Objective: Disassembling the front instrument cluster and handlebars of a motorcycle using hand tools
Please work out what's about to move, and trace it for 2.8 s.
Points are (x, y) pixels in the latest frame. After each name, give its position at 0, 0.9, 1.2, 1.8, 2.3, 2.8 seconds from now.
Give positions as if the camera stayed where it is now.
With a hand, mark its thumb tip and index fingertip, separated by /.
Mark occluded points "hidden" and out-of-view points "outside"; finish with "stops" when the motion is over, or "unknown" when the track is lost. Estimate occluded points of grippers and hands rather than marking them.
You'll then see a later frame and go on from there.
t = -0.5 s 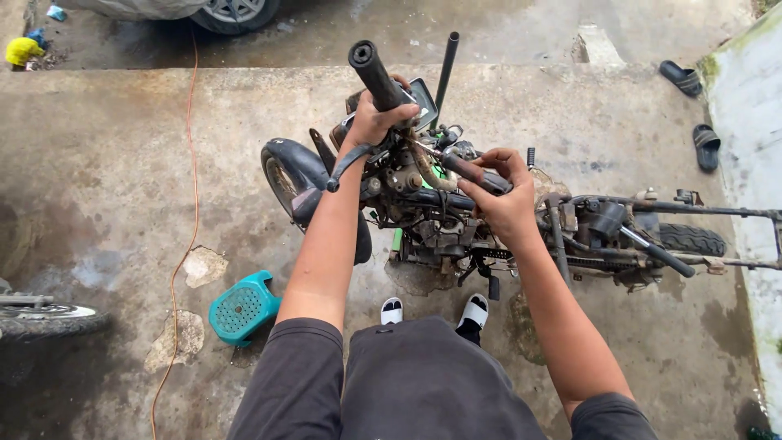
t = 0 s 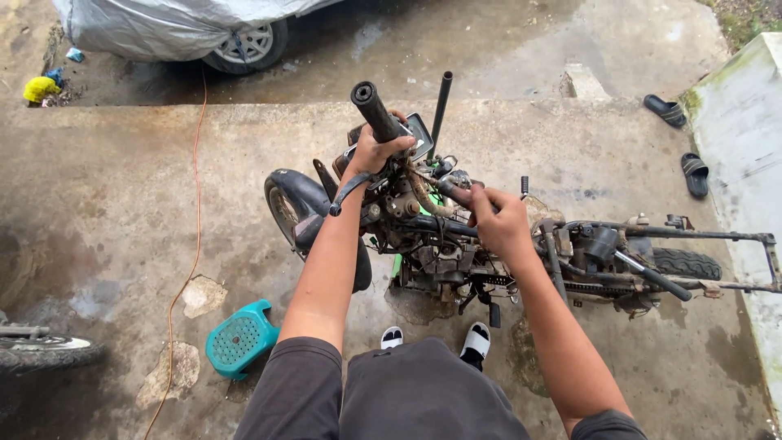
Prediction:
right hand: (471, 189)/(467, 202) (450, 211)/(462, 187) (452, 204)/(461, 188) (430, 179)/(425, 193) (408, 172)/(411, 182) (406, 180)/(406, 172)

